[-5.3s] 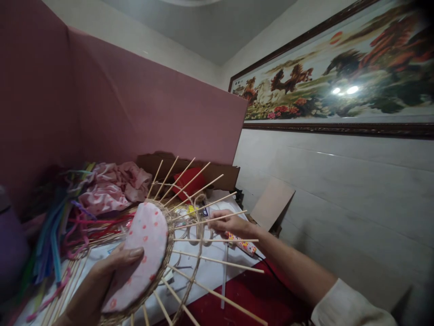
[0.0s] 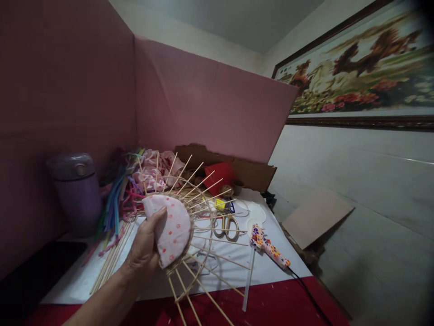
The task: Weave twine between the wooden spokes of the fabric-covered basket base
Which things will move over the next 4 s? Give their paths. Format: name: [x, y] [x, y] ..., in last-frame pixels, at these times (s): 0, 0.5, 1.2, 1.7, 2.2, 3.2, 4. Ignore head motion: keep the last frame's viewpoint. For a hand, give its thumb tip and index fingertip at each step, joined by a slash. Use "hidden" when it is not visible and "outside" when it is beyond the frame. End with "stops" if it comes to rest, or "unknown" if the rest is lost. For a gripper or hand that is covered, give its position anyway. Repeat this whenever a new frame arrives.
fabric-covered basket base with wooden spokes: [175, 229] [176, 229] [181, 235] [185, 237] [190, 246] [185, 253] [185, 258]
left hand: [169, 212]/[172, 209] [168, 211]/[173, 207] [175, 214]/[180, 211] [178, 215]/[183, 214] [187, 224]/[191, 225] [197, 226]/[197, 219] [198, 228]/[198, 221]

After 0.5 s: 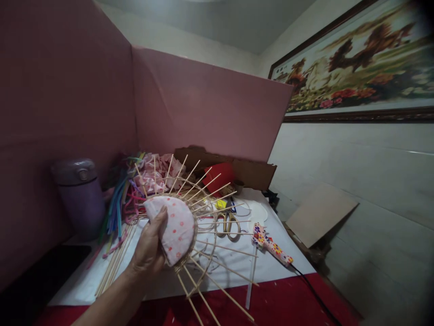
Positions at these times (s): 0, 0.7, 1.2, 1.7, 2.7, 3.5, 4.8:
fabric-covered basket base with wooden spokes: [178, 229] [182, 234] [186, 236] [192, 245] [187, 252] [187, 257] [190, 255]
left hand: [170, 211]/[174, 207] [177, 214]/[181, 211] [179, 215]/[184, 214] [188, 224]/[192, 225] [197, 225]/[198, 219] [199, 227]/[199, 220] [200, 228]/[197, 227]

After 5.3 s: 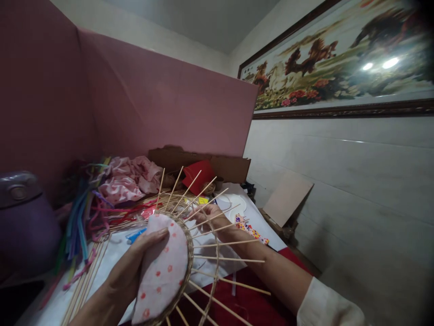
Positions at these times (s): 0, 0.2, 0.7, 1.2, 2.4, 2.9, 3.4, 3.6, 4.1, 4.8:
fabric-covered basket base with wooden spokes: [171, 264] [167, 262] [165, 260] [161, 251] [164, 252] stops
left hand: [169, 236]/[170, 236] [167, 234]/[172, 233] [165, 231]/[171, 229] [154, 224]/[157, 220] [156, 226]/[160, 218] [157, 226]/[160, 222] [157, 227]/[161, 221] [157, 227]/[160, 222] [157, 227]/[161, 221] [159, 228]/[163, 225]

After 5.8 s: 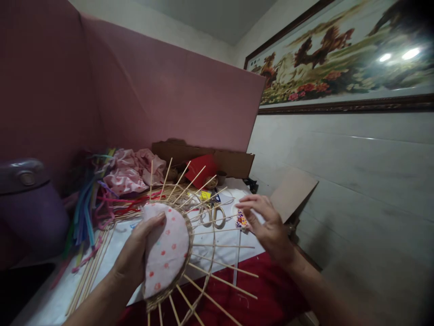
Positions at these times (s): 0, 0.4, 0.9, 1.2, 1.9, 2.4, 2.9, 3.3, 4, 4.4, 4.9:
fabric-covered basket base with wooden spokes: [172, 248] [172, 251] [170, 251] [166, 254] [181, 232] [180, 228] [178, 233] [177, 235] [175, 233] [174, 236] [176, 234]
floral-patterned hot glue gun: [243, 221] [243, 221] [243, 221] [243, 221] [243, 221] [243, 221] [243, 221] [243, 221] [243, 221] [243, 221] [246, 204]
left hand: [166, 221]/[168, 220] [170, 221]/[170, 221] [168, 222]/[170, 222] [169, 224]/[172, 225] [192, 210]/[193, 209] [194, 200]/[189, 201] [193, 203]/[200, 196] [192, 200]/[200, 191] [182, 188]/[195, 188] [180, 192]/[194, 190] [182, 191]/[198, 192]
right hand: [243, 211]/[237, 208] [225, 230]/[217, 215] [241, 184]/[237, 186] [232, 192]/[225, 192] [213, 203]/[210, 200] [211, 198]/[212, 199] [209, 201]/[210, 200] [211, 200]/[211, 200] [219, 198]/[219, 197] [240, 204]/[239, 205] [249, 230]/[248, 221]

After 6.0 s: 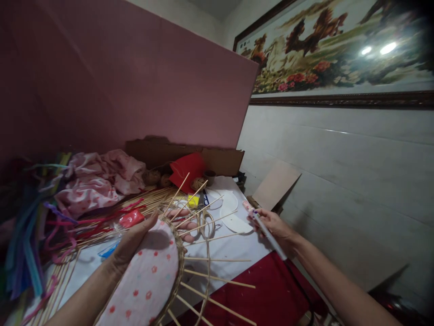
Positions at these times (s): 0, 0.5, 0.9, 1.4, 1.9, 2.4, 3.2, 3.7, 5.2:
fabric-covered basket base with wooden spokes: [154, 273] [155, 274] [155, 277] [156, 280] [156, 281] [156, 281] [155, 282] stops
floral-patterned hot glue gun: [255, 217] [263, 204] [266, 214] [237, 229] [235, 228] [236, 229] stops
left hand: [163, 212]/[182, 206] [166, 214]/[183, 209] [167, 216]/[183, 209] [171, 217]/[188, 210] stops
right hand: [253, 219]/[252, 215] [268, 215]/[255, 212] [274, 225]/[255, 233] [237, 240]/[246, 269] [234, 236]/[242, 261] [233, 235]/[237, 257] [235, 235]/[239, 256] [235, 235]/[240, 257] [236, 240]/[246, 264]

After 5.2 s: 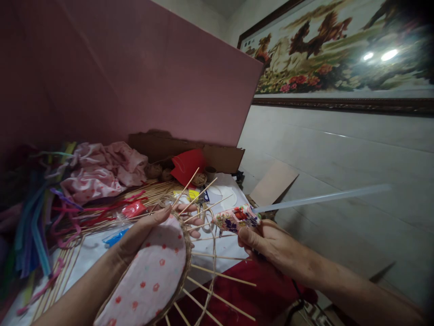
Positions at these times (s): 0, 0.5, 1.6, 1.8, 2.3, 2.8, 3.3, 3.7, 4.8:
fabric-covered basket base with wooden spokes: [159, 267] [159, 268] [154, 266] [149, 264] [148, 263] [149, 265] [152, 268] [153, 270] [154, 272]
floral-patterned hot glue gun: [239, 219] [240, 219] [272, 187] [255, 200] [236, 216] [238, 218] [244, 218] stops
left hand: [174, 207]/[193, 200] [173, 208]/[190, 200] [171, 208]/[186, 198] [164, 204]/[181, 196] [163, 203]/[180, 203] [165, 205]/[184, 201] stops
right hand: [238, 227]/[245, 251] [238, 226]/[245, 251] [267, 196]/[257, 201] unknown

